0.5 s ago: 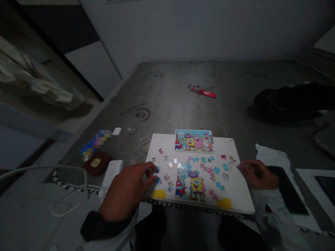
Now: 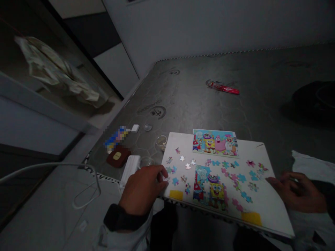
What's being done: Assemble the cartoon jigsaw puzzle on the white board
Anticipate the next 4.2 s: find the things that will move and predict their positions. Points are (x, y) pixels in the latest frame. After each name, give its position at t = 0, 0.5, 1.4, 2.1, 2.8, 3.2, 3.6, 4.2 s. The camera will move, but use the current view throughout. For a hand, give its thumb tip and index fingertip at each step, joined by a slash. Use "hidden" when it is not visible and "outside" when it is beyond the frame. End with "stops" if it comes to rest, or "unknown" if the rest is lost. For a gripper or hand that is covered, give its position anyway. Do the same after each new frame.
left hand: (163, 183)/(166, 178) (180, 194)/(185, 182) (185, 192)/(190, 185) (183, 191)/(190, 184) (185, 190)/(190, 184) (186, 188)/(191, 183) (201, 194)/(205, 188) (209, 167)/(207, 160)

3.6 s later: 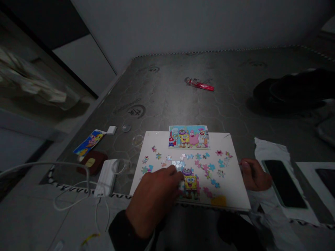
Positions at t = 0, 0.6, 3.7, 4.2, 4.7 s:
left hand: (175, 189)/(179, 183) (183, 161)/(182, 155) (153, 167)/(157, 164) (155, 169)/(156, 161) (155, 165)/(154, 162)

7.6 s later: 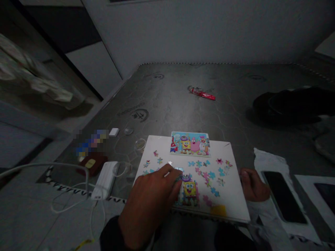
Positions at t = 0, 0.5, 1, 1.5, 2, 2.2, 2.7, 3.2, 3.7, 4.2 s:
left hand: (177, 182)/(180, 176) (167, 200)/(178, 167) (166, 200)/(178, 169) (165, 199)/(179, 170) (164, 198)/(179, 168) (165, 198)/(180, 168) (163, 197)/(178, 167) (166, 197)/(181, 168) (163, 196)/(180, 168) (165, 194)/(175, 167)

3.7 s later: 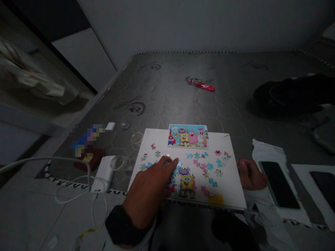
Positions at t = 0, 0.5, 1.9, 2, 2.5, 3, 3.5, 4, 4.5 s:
left hand: (161, 188)/(178, 160) (163, 186)/(173, 160) (154, 178)/(163, 167) (154, 178)/(160, 170) (155, 182)/(160, 173) (155, 173)/(155, 168) (154, 168)/(155, 164) (153, 167)/(156, 164) (151, 167)/(155, 166)

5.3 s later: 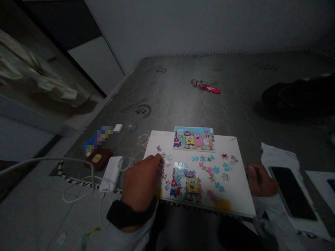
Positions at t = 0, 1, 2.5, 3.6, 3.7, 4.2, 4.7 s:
left hand: (157, 168)/(161, 167) (157, 167)/(161, 167) (159, 165)/(160, 167) (142, 159)/(145, 158) (140, 160)/(143, 158) (141, 163)/(145, 158) (145, 164)/(151, 159)

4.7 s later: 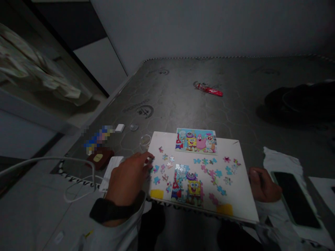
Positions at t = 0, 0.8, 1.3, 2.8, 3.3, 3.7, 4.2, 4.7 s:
left hand: (147, 165)/(153, 160) (162, 173)/(166, 168) (171, 196)/(185, 164) stops

